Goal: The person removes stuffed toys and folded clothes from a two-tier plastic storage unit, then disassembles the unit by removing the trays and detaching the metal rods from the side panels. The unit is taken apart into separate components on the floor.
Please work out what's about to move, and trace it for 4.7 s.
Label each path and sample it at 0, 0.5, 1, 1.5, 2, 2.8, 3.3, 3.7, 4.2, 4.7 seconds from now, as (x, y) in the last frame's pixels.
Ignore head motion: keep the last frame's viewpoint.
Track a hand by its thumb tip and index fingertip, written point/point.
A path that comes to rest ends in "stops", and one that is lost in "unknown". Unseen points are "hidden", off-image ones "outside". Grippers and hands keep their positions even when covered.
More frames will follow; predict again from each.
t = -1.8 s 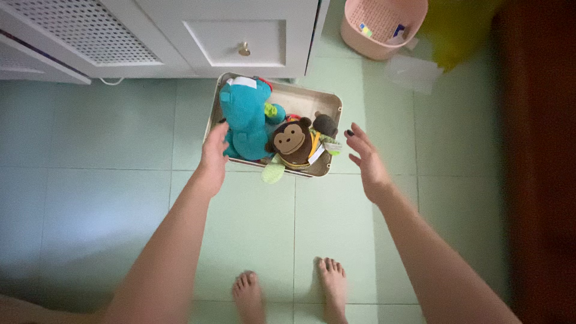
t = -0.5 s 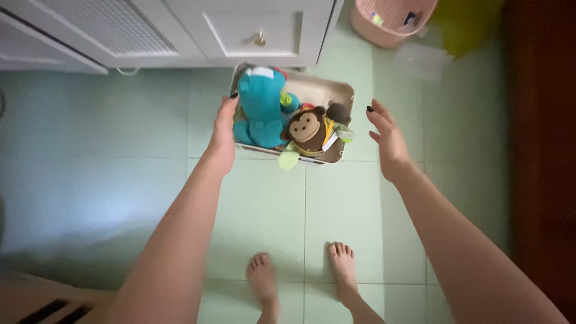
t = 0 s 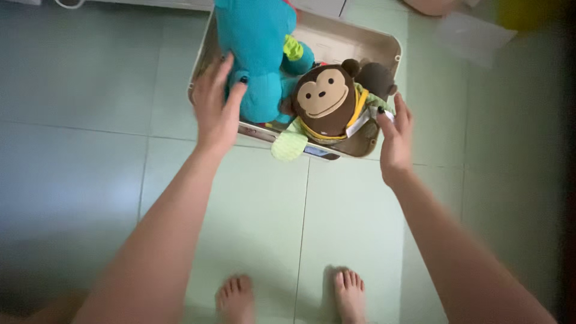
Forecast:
beige two-tier storage cart: (297, 81) (297, 104) (291, 137) (291, 138) (295, 144) (300, 130) (309, 127) (309, 133) (308, 136) (316, 138)
monkey plush toy: (328, 103) (328, 103) (328, 103) (328, 103) (328, 103) (328, 103) (328, 103) (328, 103) (353, 120) (364, 130)
left hand: (241, 88)/(227, 58) (228, 110)/(214, 76) (223, 159)/(200, 113) (229, 161)/(199, 117) (233, 166)/(201, 116) (240, 129)/(177, 84) (257, 128)/(198, 88) (254, 140)/(203, 96) (252, 159)/(212, 114) (259, 177)/(257, 174)
right hand: (381, 114)/(397, 93) (383, 129)/(385, 112) (383, 121)/(372, 119) (395, 140)/(372, 136) (399, 140)/(380, 147) (416, 110)/(392, 116) (435, 101)/(404, 110) (418, 105)/(403, 108) (337, 150)/(343, 96) (302, 237)/(283, 226)

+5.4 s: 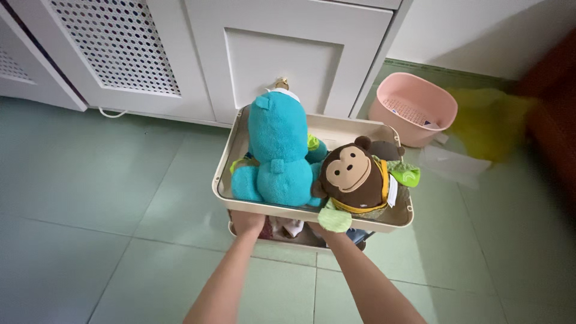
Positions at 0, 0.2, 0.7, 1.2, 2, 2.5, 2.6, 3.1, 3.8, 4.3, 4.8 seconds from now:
pink and checkered clothes bundle: (279, 228) (278, 226) (282, 235) (291, 247) (281, 263) outside outside outside outside outside (212, 320)
denim and white clothes bundle: (356, 237) (356, 237) (356, 237) (356, 237) (356, 237) (356, 237) (356, 237) (356, 237) (356, 237) (356, 237) (336, 241)
left hand: (262, 197)/(248, 189) (267, 200)/(257, 195) (263, 229)/(255, 215) (263, 230)/(260, 221) (252, 238)/(247, 229) (288, 269)/(303, 271) (300, 275)/(309, 279) (299, 311)/(300, 299) (263, 300)/(276, 289) (246, 284)/(250, 271) (228, 278)/(235, 265)
right hand: (300, 214)/(304, 208) (299, 213)/(304, 206) (294, 232)/(306, 227) (314, 259)/(315, 253) (316, 233)/(323, 229) (322, 295)/(331, 264) (315, 313)/(319, 280) outside outside (309, 247)/(314, 240) (278, 225)/(283, 214)

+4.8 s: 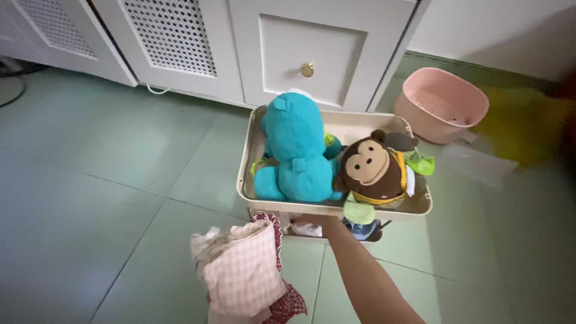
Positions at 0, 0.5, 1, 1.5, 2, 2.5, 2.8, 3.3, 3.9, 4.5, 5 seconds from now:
pink and checkered clothes bundle: (247, 270) (246, 267) (257, 265) (259, 265) (260, 263) (298, 277) (363, 288) (399, 267) (398, 229) (368, 185) (432, 171)
denim and white clothes bundle: (356, 229) (329, 225) (352, 229) (334, 227) (345, 242) (413, 301) outside (519, 304) (467, 260) (418, 230) (472, 248)
left hand: (250, 253)/(256, 243) (249, 260)/(255, 249) (249, 266)/(254, 254) (250, 268)/(254, 254) (254, 257)/(255, 238) (296, 269)/(294, 245) (346, 301)/(344, 269) (402, 305)/(391, 264) (406, 251)/(382, 218) (374, 188)/(369, 174) (321, 150)/(345, 138)
right hand: (299, 211)/(303, 202) (315, 208)/(321, 202) (303, 210)/(309, 204) (323, 212)/(329, 210) (338, 233)/(342, 216) (400, 273)/(394, 251) (432, 301)/(429, 269) (481, 282)/(487, 243) (453, 247)/(453, 233) (434, 229)/(446, 222) (467, 207)/(458, 194)

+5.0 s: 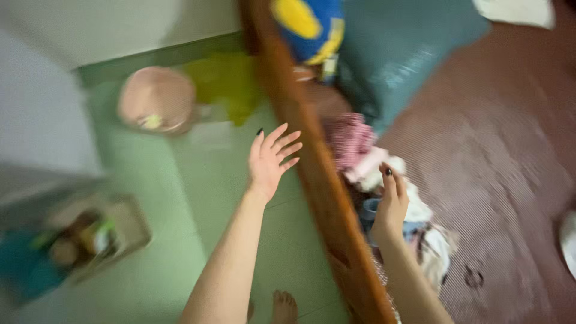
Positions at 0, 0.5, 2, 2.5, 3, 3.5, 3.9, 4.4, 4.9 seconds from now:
beige two-tier storage cart: (76, 243) (76, 243) (245, 171) (242, 177) (240, 177) (240, 175) (231, 182) (255, 192) (251, 190)
small brown pine cone: (271, 203) (271, 203) (271, 203) (271, 203) (259, 220) (245, 239) (277, 193) (315, 213) (301, 205)
left hand: (262, 134)/(286, 125) (215, 175)/(223, 174) (194, 193)/(201, 182) (188, 219)/(200, 208) (179, 220)/(194, 204) (178, 218)/(192, 196) (198, 221)/(192, 211) (246, 213)/(240, 214) (213, 177)/(171, 148)
right hand: (389, 178)/(384, 169) (328, 181)/(329, 173) (316, 190)/(300, 164) (276, 247)/(259, 235) (262, 224)/(258, 216) (249, 247)/(243, 241) (283, 202)/(274, 178) (321, 196)/(313, 202) (301, 187)/(295, 194)

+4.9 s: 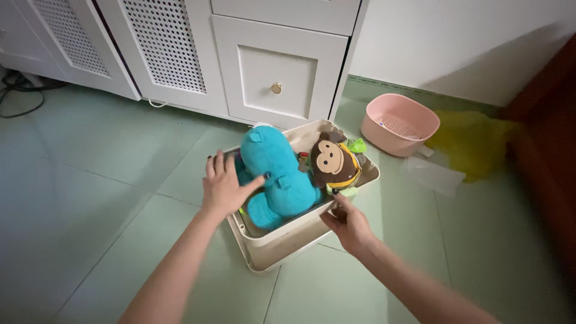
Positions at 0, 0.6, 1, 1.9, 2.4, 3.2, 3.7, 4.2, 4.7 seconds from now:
beige two-tier storage cart: (297, 193) (311, 214) (303, 215) (276, 225) (302, 225) (312, 220) stops
teal plush toy: (275, 176) (275, 176) (290, 207) (211, 249) (236, 266) (206, 274) (155, 243) (158, 240) (158, 240)
monkey plush toy: (335, 162) (335, 162) (335, 162) (335, 162) (335, 162) (218, 203) (210, 201) stops
small brown pine cone: (338, 213) hidden hidden hidden hidden hidden (239, 263) (238, 255) (238, 248)
left hand: (262, 179)/(228, 151) (272, 218)/(256, 187) (252, 192)/(241, 168) (193, 218)/(202, 209) (225, 238)/(224, 224) (210, 240)/(199, 227) (185, 241)/(194, 221) (229, 246)/(229, 232) (285, 272)/(282, 253)
right hand: (340, 196)/(333, 202) (368, 180)/(367, 186) (345, 165)/(349, 175) (233, 191)/(259, 188) (249, 205)/(273, 195) (228, 236)/(222, 208) (233, 269)/(245, 253) (219, 263)/(222, 241) (283, 249)/(277, 214)

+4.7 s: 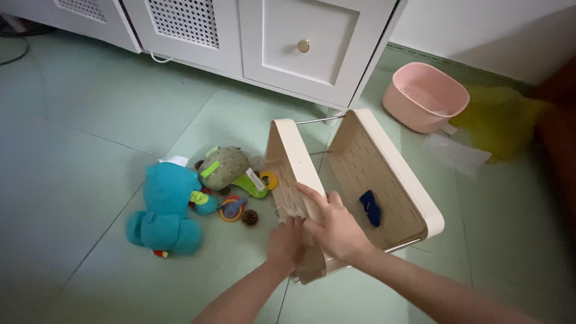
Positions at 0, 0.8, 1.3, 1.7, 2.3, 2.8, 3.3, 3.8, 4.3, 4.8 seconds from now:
beige two-tier storage cart: (347, 193) (373, 188) (360, 188) (353, 193) (346, 200) (348, 201) (348, 201) (348, 201) (348, 201) (343, 200)
white face mask: (286, 216) (203, 217) (218, 242) stops
clear plastic tray liner: hidden (400, 192) (400, 192) (400, 192) (400, 192) (367, 194) (373, 190) (391, 177) (385, 175) (233, 148)
left hand: (301, 244)/(297, 225) (239, 234)/(234, 222) (288, 183)/(294, 194) (269, 164)/(277, 173) (259, 153)/(248, 143) (265, 181)/(249, 186) (265, 176)/(253, 185) (260, 157)/(250, 167) (217, 134)/(213, 147) (93, 149)/(95, 158)
right hand: (309, 225)/(302, 186) (375, 216)/(359, 175) (419, 192)/(410, 171) (388, 222)/(382, 212) (386, 241)/(359, 243) (428, 186)/(432, 172) (437, 177)/(435, 175) (458, 165)/(458, 159) (447, 163)/(445, 153) (389, 245)/(391, 229)

